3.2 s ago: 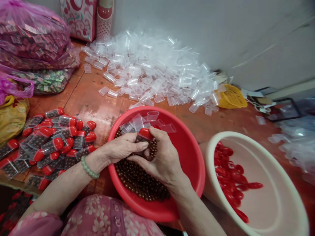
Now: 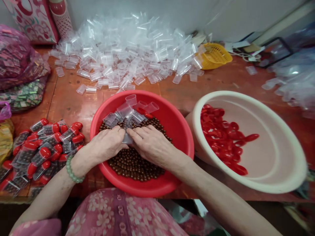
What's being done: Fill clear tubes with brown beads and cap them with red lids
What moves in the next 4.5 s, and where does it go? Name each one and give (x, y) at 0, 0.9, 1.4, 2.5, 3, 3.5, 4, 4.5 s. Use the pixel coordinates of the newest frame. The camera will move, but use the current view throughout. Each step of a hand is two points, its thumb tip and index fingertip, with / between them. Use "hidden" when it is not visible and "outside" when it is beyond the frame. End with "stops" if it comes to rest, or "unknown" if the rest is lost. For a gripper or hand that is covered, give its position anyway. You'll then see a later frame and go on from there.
clear plastic tube: (127, 138) (126, 152) hidden hidden (140, 162) (133, 160) (133, 155) (136, 148)
left hand: (127, 146)/(123, 137) (121, 151)/(121, 151) (120, 152)/(121, 153) (128, 148)/(128, 154) (137, 166)/(147, 168) (134, 167)/(141, 160) (138, 163)/(137, 156) (144, 160)/(146, 149)
right hand: (134, 140)/(127, 132) (154, 135)/(154, 140) (142, 150)/(141, 153) (150, 143)/(146, 141) (145, 143)/(139, 137) (141, 148)/(132, 140) (209, 127)/(201, 130) unknown

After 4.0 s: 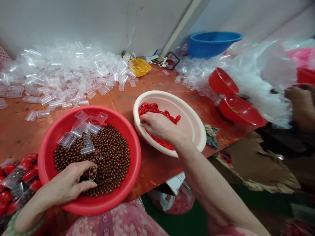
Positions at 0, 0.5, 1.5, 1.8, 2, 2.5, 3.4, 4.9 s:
clear plastic tube: (90, 173) (84, 167) (66, 165) (64, 165) (65, 168) (64, 166) (72, 165) (69, 161)
red oval lid: hidden hidden (79, 156) (81, 162) (79, 166) (80, 159) (82, 147) (64, 154)
left hand: (94, 180)/(96, 172) (91, 177)/(95, 164) (77, 163)/(77, 162) (76, 163)/(75, 159) (80, 169)/(76, 162) (74, 175)/(77, 161) (78, 166)/(83, 156) (77, 164)/(81, 158)

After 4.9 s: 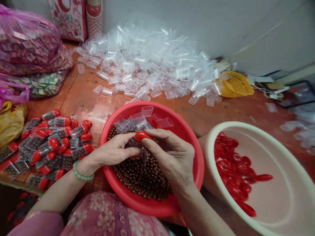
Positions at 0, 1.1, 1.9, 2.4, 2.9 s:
clear plastic tube: (134, 144) (129, 142) (126, 157) hidden hidden
red oval lid: (142, 136) (133, 134) (129, 148) hidden hidden
left hand: (145, 152)/(147, 148) (140, 145)/(137, 152) (124, 135)/(130, 155) (75, 141)/(72, 135) (132, 159)/(132, 153)
right hand: (145, 139)/(147, 131) (126, 148)/(133, 129) (127, 159)/(128, 141) (138, 150)/(136, 144) (144, 160)/(142, 153)

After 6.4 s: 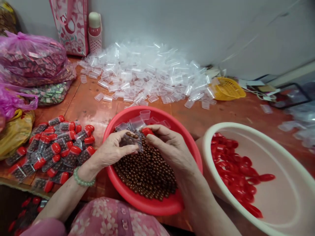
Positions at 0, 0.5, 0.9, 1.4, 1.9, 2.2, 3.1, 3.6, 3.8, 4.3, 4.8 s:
red oval lid: (147, 132) (134, 134) (144, 135) (143, 135) (139, 135) (137, 137) (148, 136) (153, 132) (151, 132) (151, 131) (142, 132)
left hand: (142, 147)/(140, 141) (141, 151)/(144, 144) (141, 147)/(139, 142) (139, 145)/(139, 140) (139, 145)/(138, 137) (140, 140)/(137, 135) (123, 120)/(139, 136) (143, 145)/(146, 138) (145, 147)/(147, 140) (143, 143)/(146, 137) (141, 144)/(146, 139)
right hand: (146, 135)/(143, 131) (136, 137)/(135, 132) (148, 140)/(144, 135) (146, 140)/(141, 136) (144, 139)/(142, 134) (143, 146)/(138, 138) (148, 136)/(146, 130) (154, 134)/(151, 124) (153, 135)/(151, 124) (152, 134)/(150, 124) (147, 133)/(139, 125)

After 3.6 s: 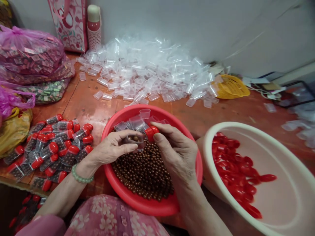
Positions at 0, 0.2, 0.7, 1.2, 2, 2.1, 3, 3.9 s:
clear plastic tube: (133, 141) (134, 141) (135, 140) (133, 140) (132, 141) (132, 140) (130, 141) (125, 142)
red oval lid: (152, 132) (150, 133) (150, 132) (140, 132) (138, 134) (144, 135) (133, 133) (130, 133)
left hand: (141, 146)/(144, 138) (144, 148)/(146, 141) (142, 144)/(145, 137) (139, 145)/(145, 140) (139, 145)/(144, 142) (139, 144)/(144, 140) (142, 145)/(146, 141) (130, 125)/(137, 141)
right hand: (153, 134)/(150, 124) (152, 136)/(150, 125) (151, 134)/(149, 124) (146, 133)/(138, 125) (145, 136)/(134, 130) (149, 138)/(139, 131) (135, 138)/(134, 129) (122, 145)/(127, 126)

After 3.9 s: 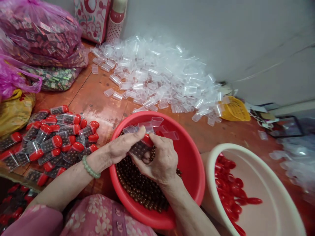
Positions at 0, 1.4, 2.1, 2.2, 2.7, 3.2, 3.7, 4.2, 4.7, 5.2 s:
clear plastic tube: hidden (141, 150) (149, 156) (151, 155) (151, 157) (150, 161) (150, 164) (154, 156) (153, 151) (147, 148)
left hand: (149, 131)/(152, 150) (121, 140)/(122, 134) (139, 158)/(137, 159) (144, 159)/(140, 160) (142, 153)/(138, 155) (144, 142)/(145, 144) (156, 176)/(162, 162) (159, 167)/(164, 159) (160, 158)/(159, 154) (157, 157)/(156, 151)
right hand: (133, 150)/(146, 133) (141, 155)/(138, 149) (145, 162)/(147, 152) (150, 162)/(152, 148) (155, 160)/(151, 161) (131, 171)/(127, 158) (155, 180)/(148, 159) (163, 166)/(157, 151) (163, 148)/(162, 148) (161, 145)/(158, 149)

